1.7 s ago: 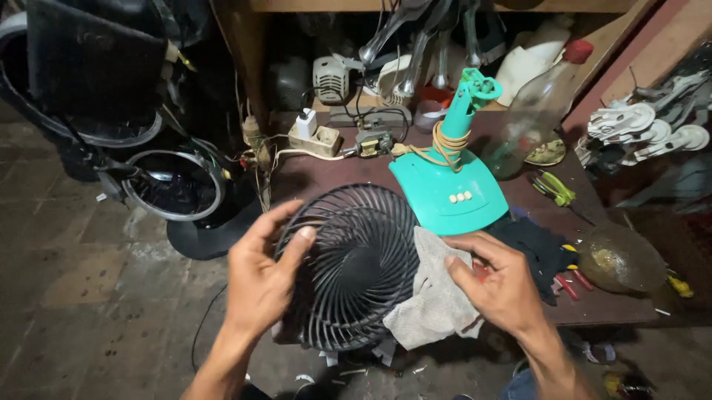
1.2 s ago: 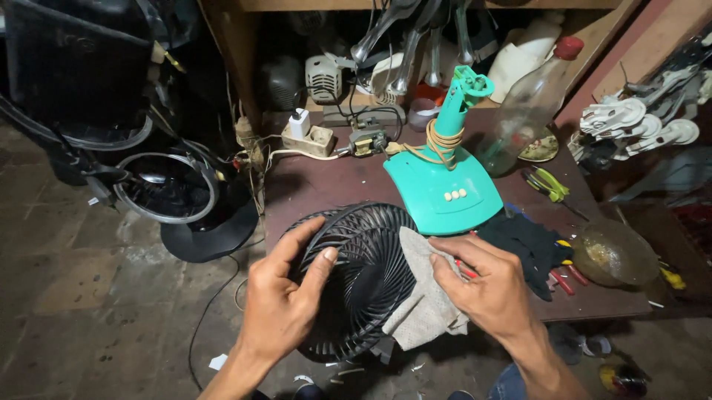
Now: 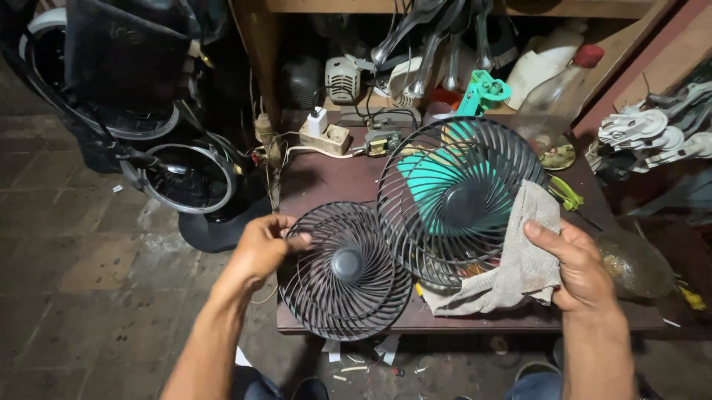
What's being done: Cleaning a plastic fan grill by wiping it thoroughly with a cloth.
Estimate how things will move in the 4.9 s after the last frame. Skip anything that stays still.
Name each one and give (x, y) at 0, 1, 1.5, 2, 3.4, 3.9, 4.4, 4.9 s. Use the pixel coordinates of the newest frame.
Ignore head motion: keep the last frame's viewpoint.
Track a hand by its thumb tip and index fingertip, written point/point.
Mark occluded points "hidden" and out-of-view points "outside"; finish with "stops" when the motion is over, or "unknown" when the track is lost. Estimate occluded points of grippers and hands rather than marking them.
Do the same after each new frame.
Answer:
black plastic fan grill: (462, 203) (421, 225) (401, 227) (601, 164) (372, 273) (377, 283) (345, 283) (336, 335)
black plastic fan grill: (346, 269) (369, 134) stops
light gray cloth with red-handled tool: (521, 256) (486, 267) (478, 265) (602, 319) (462, 318) (451, 306) (419, 297) (400, 314)
left hand: (311, 239)/(305, 227) (342, 156)/(332, 158) (257, 189)/(312, 182) (363, 284)/(360, 282) (332, 253)/(326, 246) (355, 275)/(351, 261) (327, 291)/(321, 257) (305, 327)/(292, 301)
right hand: (529, 229)/(519, 215) (483, 237)/(483, 222) (479, 246)/(481, 230) (670, 287)/(675, 269) (475, 289)/(472, 273) (460, 280)/(459, 266) (421, 262)/(422, 250) (399, 298)/(397, 280)

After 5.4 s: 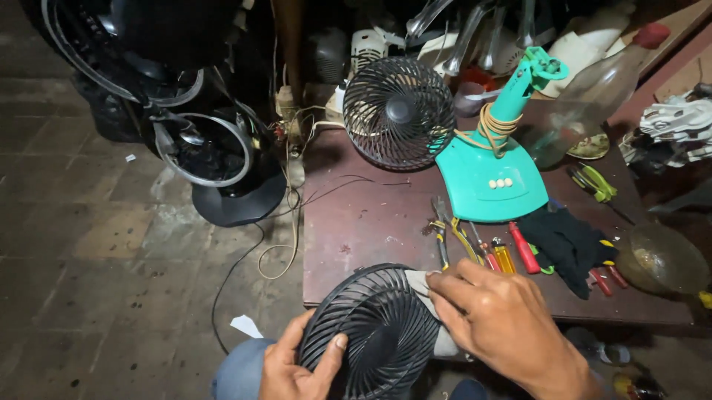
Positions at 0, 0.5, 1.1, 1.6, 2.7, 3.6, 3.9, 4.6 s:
black plastic fan grill: (374, 336) (347, 340) (351, 344) (354, 341) (388, 262) (384, 223) (382, 227) (376, 232)
light gray cloth with red-handled tool: (436, 313) (410, 339) (413, 349) (418, 326) (465, 290) (479, 250) (472, 254) (463, 255)
left hand: (341, 337)/(329, 312) (316, 338)/(299, 308) (329, 347)/(311, 319) (327, 341)/(311, 318) (376, 243)/(372, 222) (367, 214)/(347, 176) (365, 213)/(352, 178) (370, 214)/(356, 176)
right hand: (431, 300)/(427, 282) (406, 295)/(404, 281) (415, 314)/(419, 303) (420, 315)/(419, 301) (470, 245)/(467, 233) (483, 214)/(480, 202) (476, 218)/(472, 205) (464, 208)/(459, 196)

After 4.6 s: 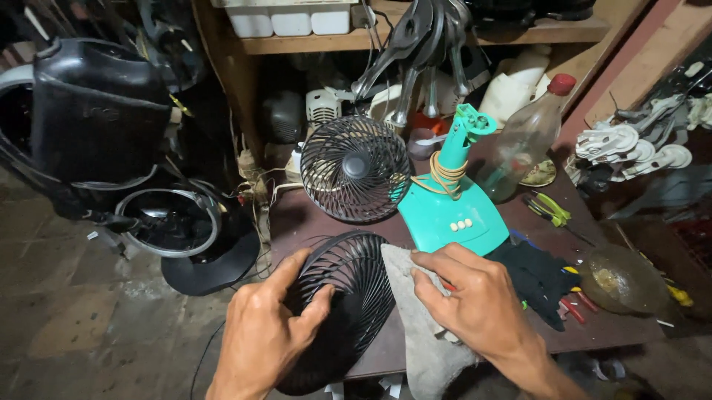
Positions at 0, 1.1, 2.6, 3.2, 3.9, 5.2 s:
black plastic fan grill: (337, 309) (356, 309) (350, 310) (342, 309) (349, 312) (339, 310)
light gray cloth with red-handled tool: (425, 322) (446, 329) (438, 329) (438, 327) (434, 327) (428, 326)
left hand: (328, 292)/(310, 253) (345, 299)/(332, 256) (339, 297)/(325, 254) (331, 288)/(313, 247) (343, 295)/(328, 253) (330, 287)/(312, 248)
right hand: (419, 273)/(413, 261) (431, 285)/(418, 268) (419, 271)/(411, 258) (423, 279)/(415, 264) (416, 270)/(410, 255) (410, 279)/(403, 266)

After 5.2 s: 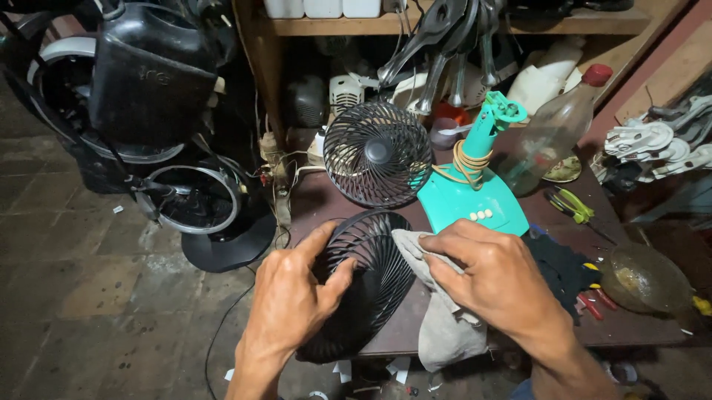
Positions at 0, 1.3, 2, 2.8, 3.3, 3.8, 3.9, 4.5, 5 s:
black plastic fan grill: (358, 284) (381, 285) (366, 283) (350, 283) (358, 286) (362, 286) (362, 286) (371, 286) (374, 288)
light gray cloth with red-handled tool: (445, 304) (455, 304) (468, 281) (424, 287) (421, 298) (437, 304) (435, 302) (439, 300) (444, 308)
left hand: (351, 261)/(335, 224) (378, 278)/(369, 236) (357, 261)/(341, 224) (344, 258)/(326, 224) (353, 263)/(331, 224) (353, 263)/(335, 226) (353, 264)/(335, 226) (365, 269)/(348, 229) (367, 269)/(349, 230)
right hand: (430, 258)/(423, 245) (447, 256)/(446, 243) (473, 244)/(474, 229) (415, 237)/(412, 230) (408, 252)/(402, 237) (426, 257)/(423, 249) (417, 253)/(412, 243) (423, 245)/(415, 228) (421, 252)/(418, 238)

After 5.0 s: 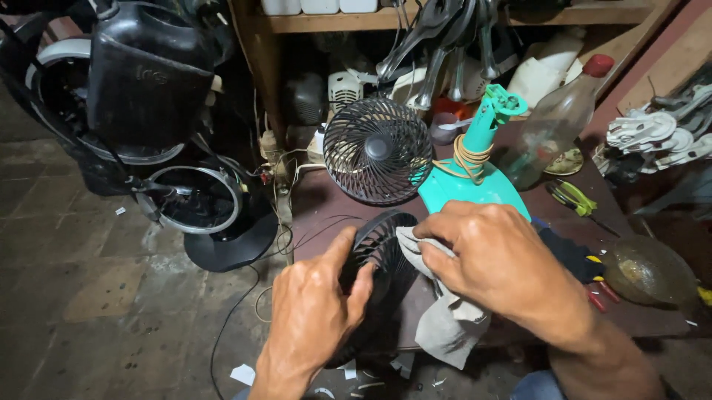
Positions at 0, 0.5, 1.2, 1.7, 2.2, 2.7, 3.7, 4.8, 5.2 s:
light gray cloth with red-handled tool: (447, 303) (437, 297) (432, 295) (436, 300) (435, 306) (447, 281) (454, 291) (444, 298) (440, 291)
left hand: (369, 266)/(350, 227) (359, 259)/(338, 220) (355, 259)/(337, 220) (366, 263)/(349, 225) (367, 258)/(350, 221) (352, 253)/(330, 223) (360, 258)/(335, 224) (362, 259)/(338, 225) (364, 258)/(340, 222)
right hand: (423, 248)/(419, 234) (424, 250)/(419, 236) (402, 237)/(397, 224) (419, 250)/(412, 234) (412, 252)/(411, 236) (463, 211)/(462, 200) (451, 228)/(445, 218) (431, 237)/(424, 227) (420, 225)/(413, 215)

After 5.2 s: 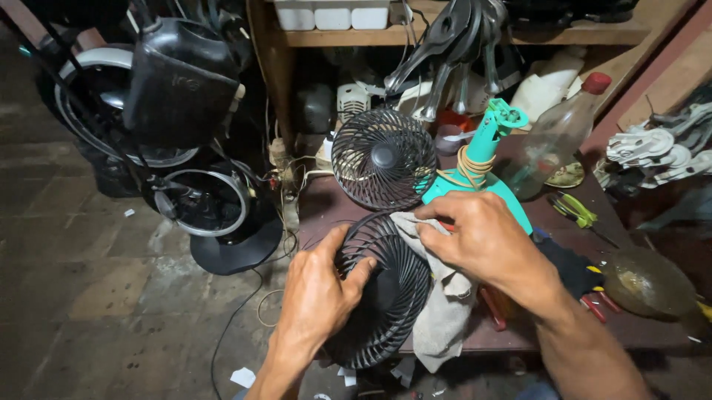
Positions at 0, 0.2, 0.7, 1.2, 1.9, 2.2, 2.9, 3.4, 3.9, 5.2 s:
right hand: (425, 228)/(418, 219) (429, 234)/(421, 225) (429, 240)/(422, 226) (450, 245)/(440, 237) (454, 235)/(449, 227) (435, 244)/(425, 238) (414, 237)/(412, 227) (424, 243)/(416, 233) (439, 241)/(429, 239) (450, 258)/(453, 234)

